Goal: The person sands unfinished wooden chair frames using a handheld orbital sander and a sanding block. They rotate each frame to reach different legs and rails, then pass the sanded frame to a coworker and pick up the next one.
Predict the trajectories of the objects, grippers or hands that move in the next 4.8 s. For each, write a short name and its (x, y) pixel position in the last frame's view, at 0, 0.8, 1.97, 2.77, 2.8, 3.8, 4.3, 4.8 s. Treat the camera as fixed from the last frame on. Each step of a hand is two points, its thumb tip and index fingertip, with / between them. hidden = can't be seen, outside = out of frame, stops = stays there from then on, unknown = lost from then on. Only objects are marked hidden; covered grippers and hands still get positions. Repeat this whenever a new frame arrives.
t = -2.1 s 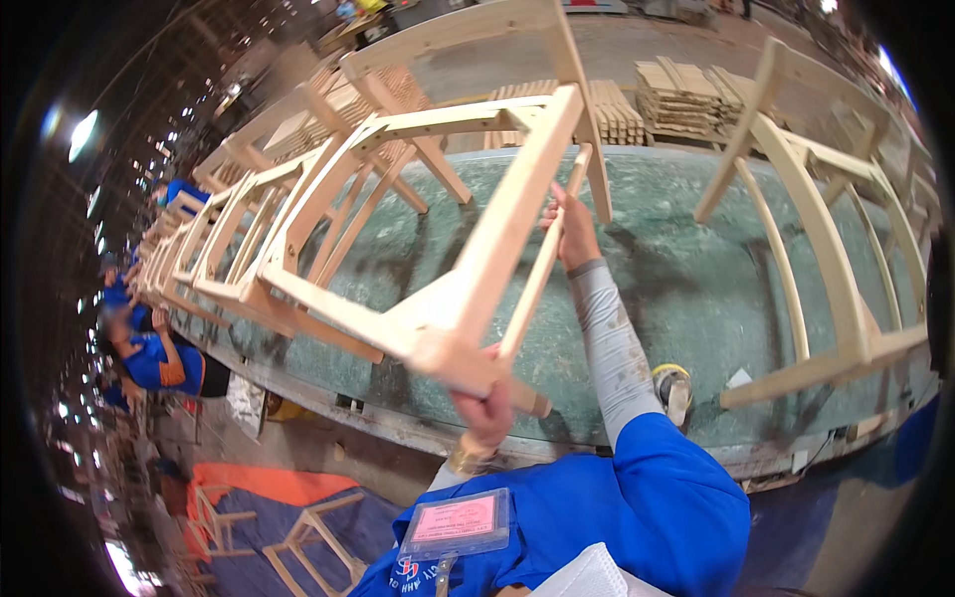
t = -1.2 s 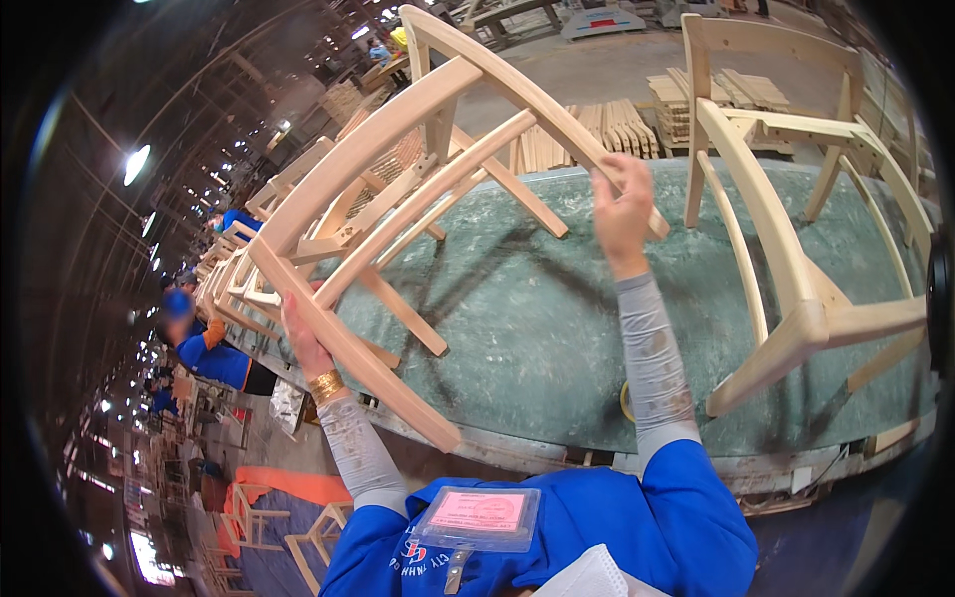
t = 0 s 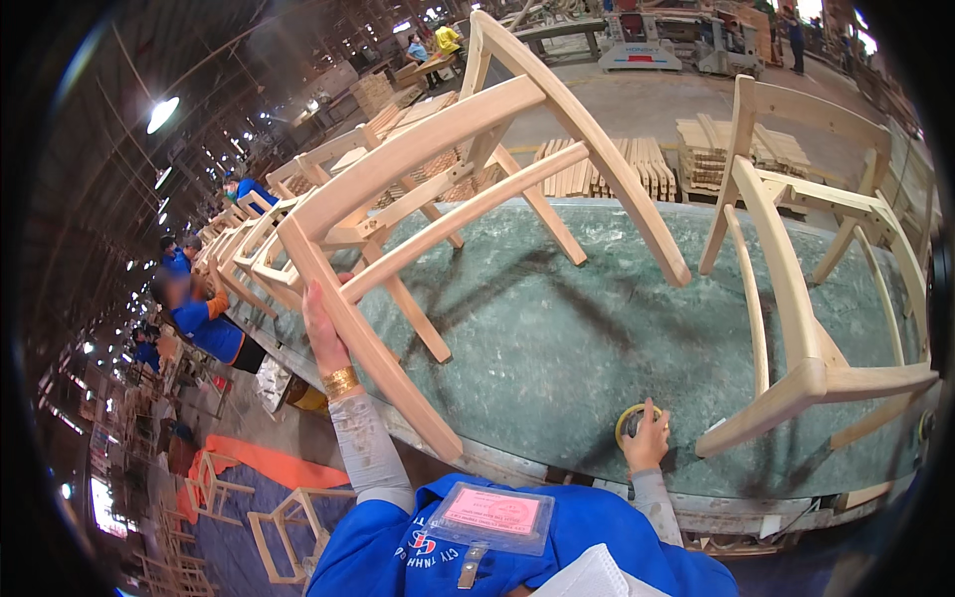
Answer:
wooden chair frame: (455, 216) (460, 209) (442, 227) (446, 212) (446, 215) (499, 215) (478, 186) (490, 179)
orbital sander with yellow pad: (636, 428) (617, 281) (577, 408) (568, 411) stops
left hand: (310, 283)/(328, 274) (310, 288)/(332, 279) (339, 328)/(363, 320) (414, 294)/(405, 291) (418, 292)/(409, 289) (449, 324)/(445, 316) (381, 282)/(375, 266) (373, 226)/(389, 228)
right hand: (627, 439)/(649, 405) (622, 306)/(643, 251) (578, 413)/(584, 377) (428, 401)/(447, 372) (431, 401)/(449, 372) (604, 430)/(631, 426) (626, 357)/(644, 355) (576, 383)/(594, 359)

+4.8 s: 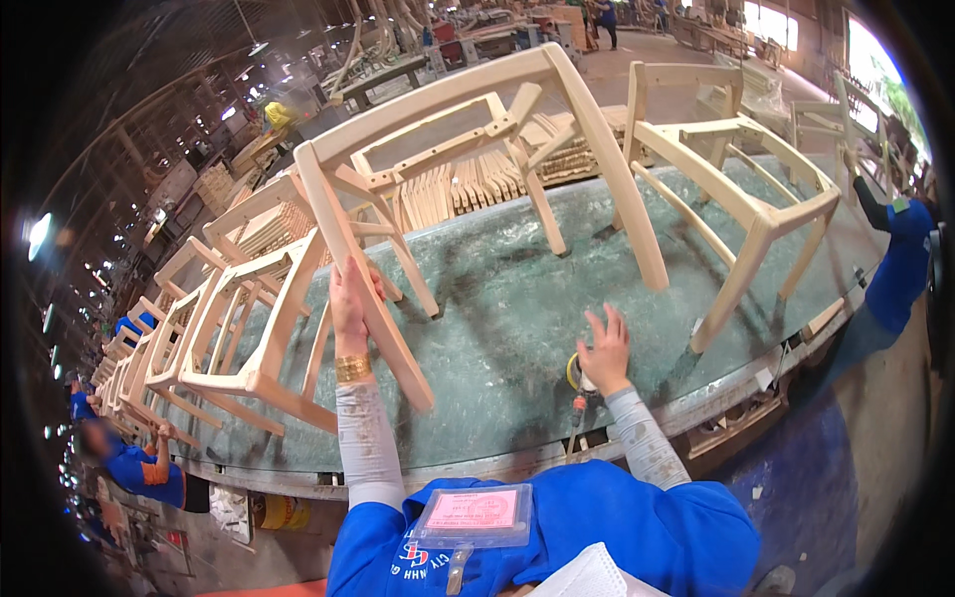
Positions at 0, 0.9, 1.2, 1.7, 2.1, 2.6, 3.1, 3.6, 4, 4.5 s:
wooden chair frame: (463, 179) (438, 173) (436, 180) (421, 199) (400, 212) (410, 203) (411, 203) (411, 200) (406, 207) (413, 209)
orbital sander with yellow pad: (582, 373) (580, 371) (579, 377) (408, 179) (385, 142) (398, 143) (399, 141) (395, 148) (387, 151) (424, 128)
left hand: (347, 257)/(357, 261) (327, 253)/(359, 258) (330, 255)/(364, 260) (345, 272)/(371, 275) (352, 283)/(377, 285) (368, 290)/(389, 292) (372, 285)/(390, 291) (370, 285)/(390, 287) (376, 289)/(393, 294) (377, 292)/(396, 297)
right hand: (582, 342)/(591, 311) (582, 372)/(587, 342) (584, 377)/(586, 345) (447, 181)/(432, 130) (419, 135)/(399, 94) (436, 134)/(416, 91) (436, 136)/(416, 95) (436, 140)/(415, 100) (429, 144)/(410, 101) (456, 122)/(444, 74)

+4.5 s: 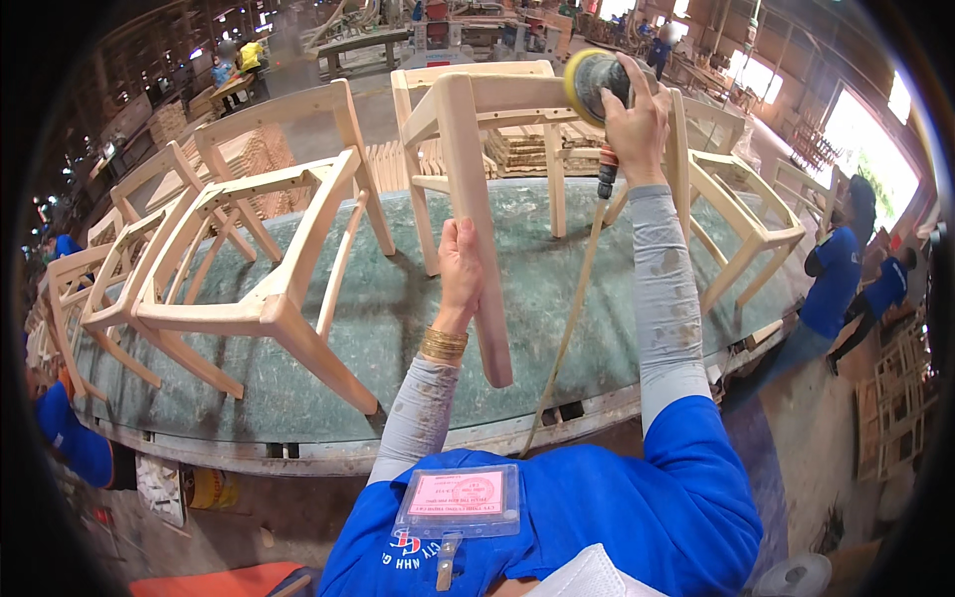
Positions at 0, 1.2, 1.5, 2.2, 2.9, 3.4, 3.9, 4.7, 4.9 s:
wooden chair frame: (530, 149) (563, 160) (539, 166) (539, 144) (508, 176) (465, 262) (513, 227) (552, 140) (544, 141)
orbital sander with yellow pad: (598, 87) (543, 361) (544, 367) stops
small white sanding block: (675, 315) (675, 315) (675, 315) (657, 322) (640, 330) (620, 345) (425, 440) (446, 454) (446, 454)
left hand: (465, 220)/(477, 231) (436, 208)/(453, 218) (404, 211)/(427, 219) (425, 203)/(455, 219) (392, 204)/(424, 214) (431, 178)/(460, 202) (462, 195)/(478, 211) (472, 191)/(494, 199) (467, 185)/(494, 192)
right hand: (607, 93)/(622, 56) (533, 364)/(538, 330) (622, 332)/(622, 321) (658, 304)/(663, 303) (641, 322)/(649, 315) (613, 341)/(618, 329) (433, 461)/(414, 452) (538, 369)/(557, 339) (537, 367)/(554, 335)

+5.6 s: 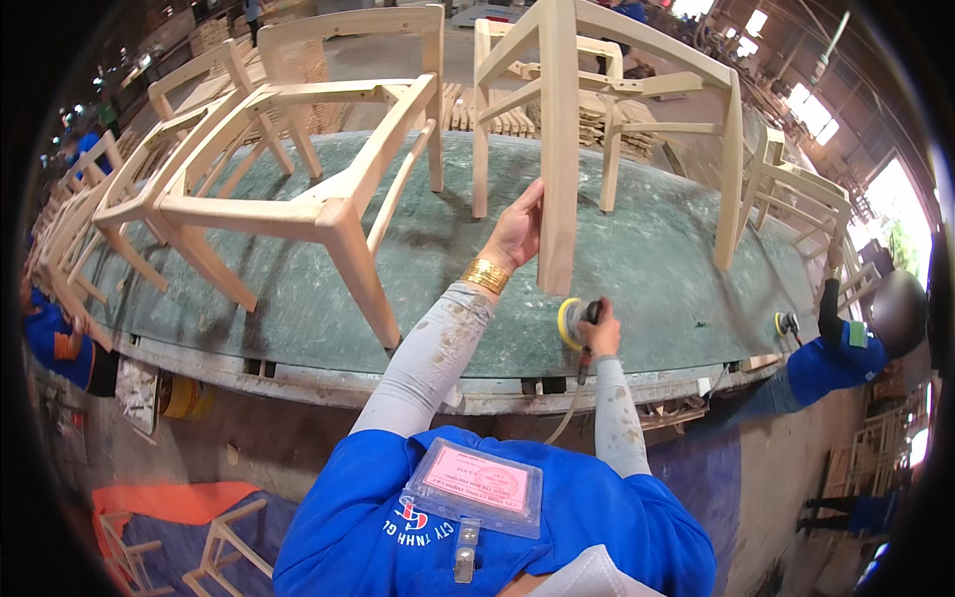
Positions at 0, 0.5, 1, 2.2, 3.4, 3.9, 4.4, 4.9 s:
wooden chair frame: (597, 112) (594, 108) (600, 109) (571, 111) (632, 133) (634, 114) (623, 117) (616, 108)
orbital sander with yellow pad: (579, 324) (609, 189) (585, 179) (521, 328) (539, 332) (640, 172) (609, 122) (611, 136)
left hand: (536, 179)/(563, 178) (540, 192)/(564, 185) (538, 197)/(561, 187) (547, 209)/(568, 198) (531, 211)/(555, 212) (535, 203)/(562, 206) (537, 225)/(561, 222) (537, 213)/(560, 214)
right hand: (581, 321)/(603, 294) (616, 211)/(649, 163) (592, 210)/(617, 158) (616, 209)/(600, 200) (538, 334)/(559, 307) (628, 200)/(662, 151) (599, 160)/(619, 100) (606, 165)/(628, 103)

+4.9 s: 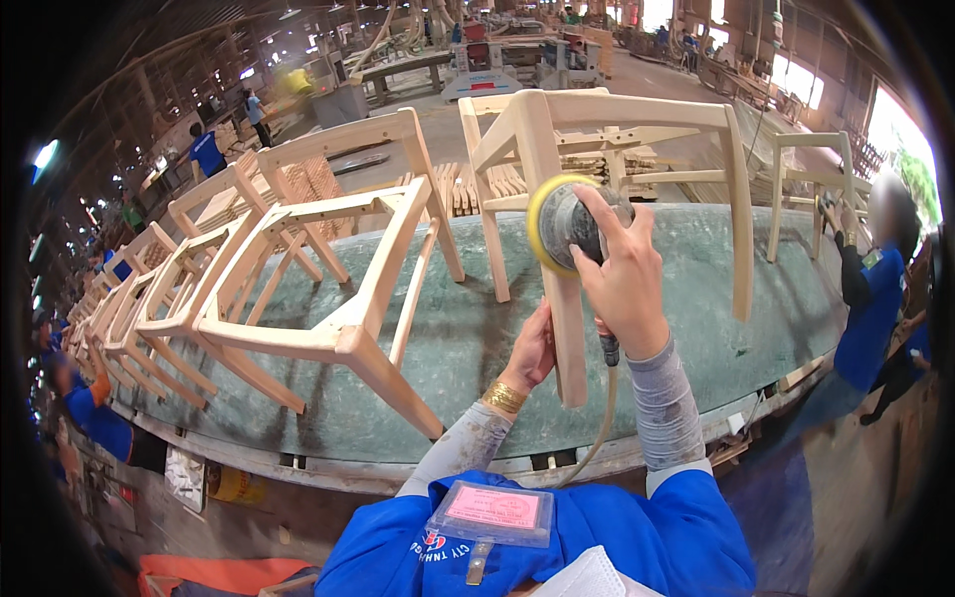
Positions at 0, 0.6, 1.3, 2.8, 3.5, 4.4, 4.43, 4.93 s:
wooden chair frame: (597, 172) (603, 174) (621, 188) (585, 194) (625, 211) (625, 191) (622, 187) (658, 217)
orbital sander with yellow pad: (573, 225) (581, 206) (588, 241) (590, 411) stops
left hand: (543, 298)/(567, 293) (550, 300)/(572, 291) (546, 292)/(569, 288) (558, 263)/(579, 258) (599, 394)/(583, 362) (541, 341)/(533, 330) (551, 343)/(541, 328) (598, 341)/(585, 319)
right hand: (584, 248)/(585, 183) (594, 233)/(596, 169) (594, 278)/(603, 221) (613, 379)/(630, 357) (744, 274)/(758, 273) (738, 283)/(746, 285) (743, 285)/(749, 286) (745, 312)/(752, 310)

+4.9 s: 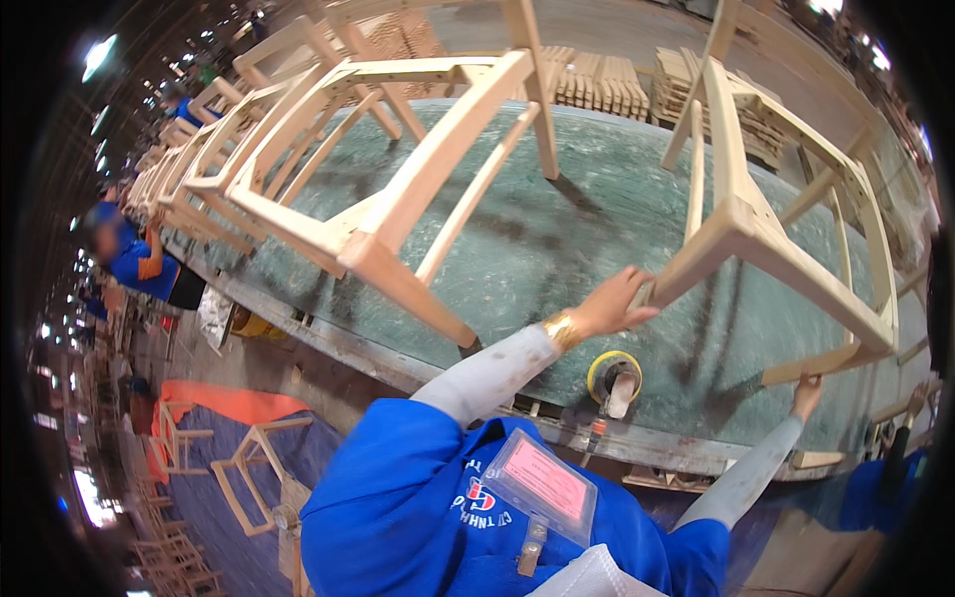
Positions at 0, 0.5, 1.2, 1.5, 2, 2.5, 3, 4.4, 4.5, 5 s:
wooden chair frame: (776, 216) (769, 223) (769, 223) (769, 223) (799, 215) (791, 229) stops
wooden chair frame: (395, 157) (395, 157) (383, 164) (383, 145) (394, 130) (387, 130) (365, 145) (308, 138) (312, 140) (351, 203)
orbital sander with yellow pad: (615, 381) (615, 381) (615, 381) (615, 381) (615, 381) (615, 381) (643, 295) (597, 7) (610, 13) (586, 289)
left hand: (650, 318)/(647, 286) (389, 333)/(386, 326) (334, 342)/(333, 309) (235, 261)/(263, 248) (221, 230)/(255, 224) (219, 227)/(254, 214) (227, 234)/(262, 219) (228, 208)/(256, 155) (231, 210)/(260, 158) (270, 232)/(287, 199)
right hand: (806, 358)/(812, 360) (523, 244)/(511, 240) (467, 172)/(454, 181) (484, 216)/(513, 189) (726, 238)/(761, 251) (666, 354)/(712, 351) (649, 322)/(675, 284) (650, 50)/outside (659, 56)/outside (614, 310)/(620, 260)

